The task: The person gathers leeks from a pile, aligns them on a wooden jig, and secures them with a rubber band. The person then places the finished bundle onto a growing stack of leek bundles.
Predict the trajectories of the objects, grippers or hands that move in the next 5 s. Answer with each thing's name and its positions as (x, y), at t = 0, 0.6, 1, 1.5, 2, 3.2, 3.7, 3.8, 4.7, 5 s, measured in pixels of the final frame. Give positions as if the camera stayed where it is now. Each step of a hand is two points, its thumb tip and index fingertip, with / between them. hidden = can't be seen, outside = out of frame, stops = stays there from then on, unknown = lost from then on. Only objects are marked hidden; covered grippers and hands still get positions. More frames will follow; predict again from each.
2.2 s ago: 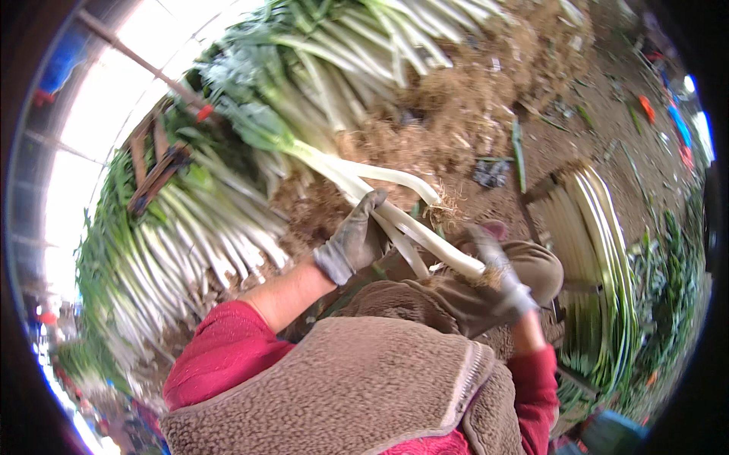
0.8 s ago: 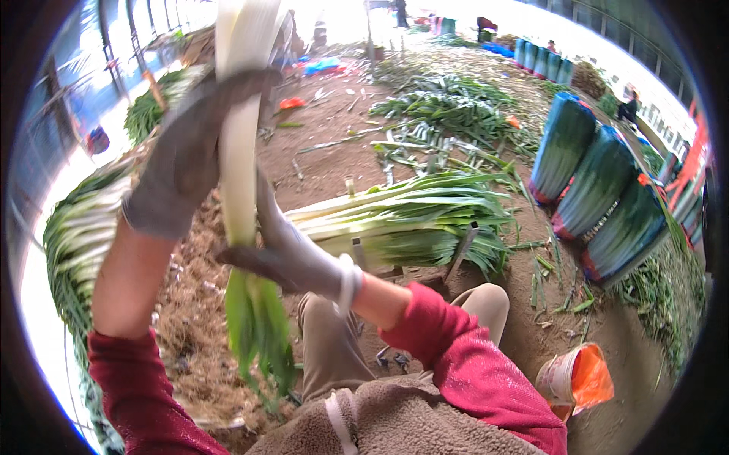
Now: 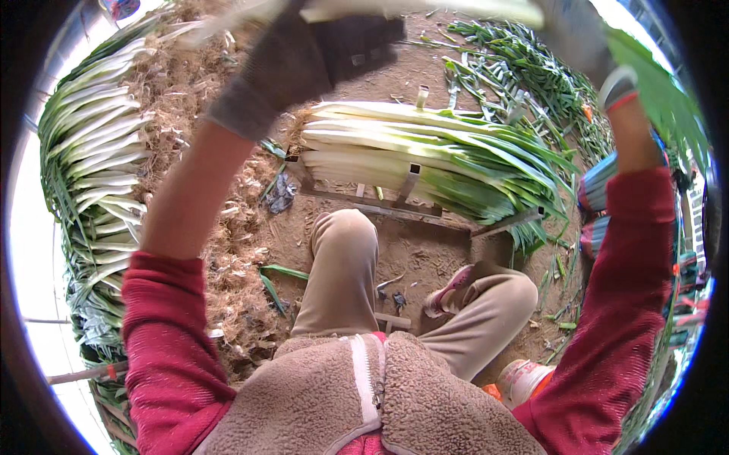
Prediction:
bunch of leeks: (444, 9) (399, 127) (413, 115) hidden hidden hidden hidden hidden hidden hidden
long leek: hidden hidden (406, 153) (434, 51) (409, 121) (421, 137) (414, 136) (419, 133) (401, 125) (401, 125)
left hand: (351, 29)/(372, 34) (337, 169)/(345, 172) (389, 173)/(394, 167) (402, 110)/(399, 97) (386, 120)/(379, 120) (376, 124)/(375, 110) (380, 120)/(380, 106) (382, 119)/(380, 106) (366, 123)/(367, 118) (348, 128)/(351, 123)
right hand: (527, 47)/outside (447, 154)/(443, 132) (464, 154)/(450, 130) (544, 75)/(525, 50) (461, 123)/(449, 105) (499, 136)/(505, 125) (497, 138)/(497, 139) (500, 130)/(502, 130) (446, 118)/(436, 103) (440, 120)/(429, 110)

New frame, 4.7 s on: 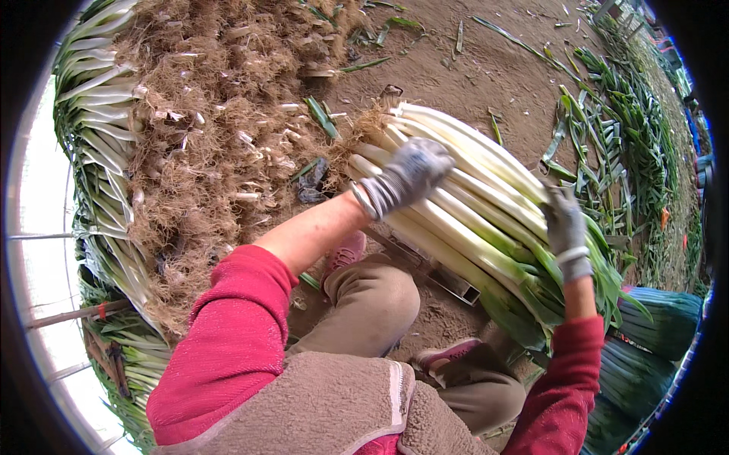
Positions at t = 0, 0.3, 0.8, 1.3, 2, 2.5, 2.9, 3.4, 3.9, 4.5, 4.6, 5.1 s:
left hand: (446, 175)/(450, 167) (420, 161)/(427, 154) (423, 128)/(429, 117) (425, 138)/(426, 129) (455, 163)/(462, 140) (454, 143)/(460, 122) (464, 242)/(477, 218) (449, 273)/(467, 259) (461, 262)/(428, 267) (453, 259)/(435, 265) (447, 268)/(437, 268) (441, 290)/(441, 277)
right hand: (545, 209)/(544, 184) (536, 206)/(531, 184) (525, 201)/(522, 189) (559, 217)/(557, 220) (560, 221)/(569, 212) (521, 242)/(537, 227) (546, 312)/(547, 293) (528, 310)/(530, 296) (527, 314)/(528, 300) stops

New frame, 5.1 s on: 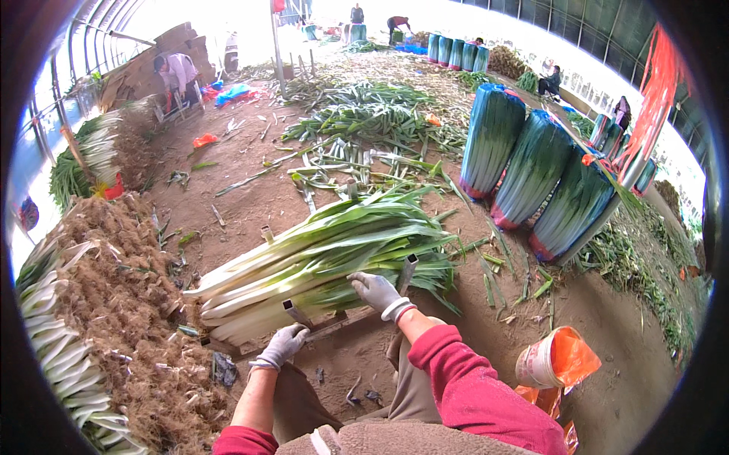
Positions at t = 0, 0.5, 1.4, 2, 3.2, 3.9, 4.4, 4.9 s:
long leek: hidden hidden hidden hidden hidden (272, 263) (272, 263) (260, 278)
left hand: (307, 331)/(306, 328) (313, 327)/(310, 327) (307, 331)/(306, 330) (313, 329)/(311, 328) (312, 300)/(293, 284) (309, 304)/(307, 301) (283, 302)/(276, 295) (233, 298)/(229, 289)
right hand: (353, 282)/(351, 277) (360, 281)/(358, 277) (357, 282)/(354, 278) (365, 281)/(361, 278) (426, 235)/(423, 233) (429, 235)/(425, 231) (375, 232)/(368, 222) (288, 262)/(280, 255)

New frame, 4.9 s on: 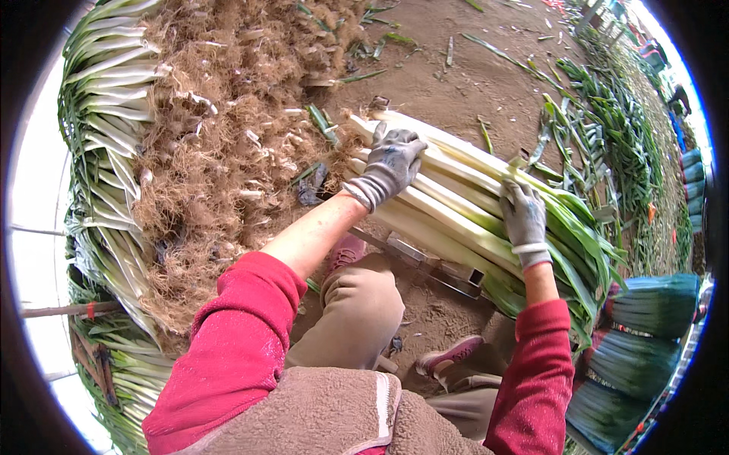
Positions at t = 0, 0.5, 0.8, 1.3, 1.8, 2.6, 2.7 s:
long leek: (461, 171) (457, 192) (450, 215) (471, 187) (489, 195) stops
left hand: (418, 161)/(425, 148) (416, 176)/(419, 168) (384, 178)/(398, 159) (421, 162)/(435, 149) (404, 140)/(408, 129) (422, 146)/(424, 126) (422, 145)/(423, 124)
right hand: (506, 199)/(508, 182) (529, 226)/(529, 205) (545, 255)/(539, 235) (530, 226)/(527, 206) (546, 225)/(547, 206) (579, 226)/(582, 228) (581, 242)/(581, 245)

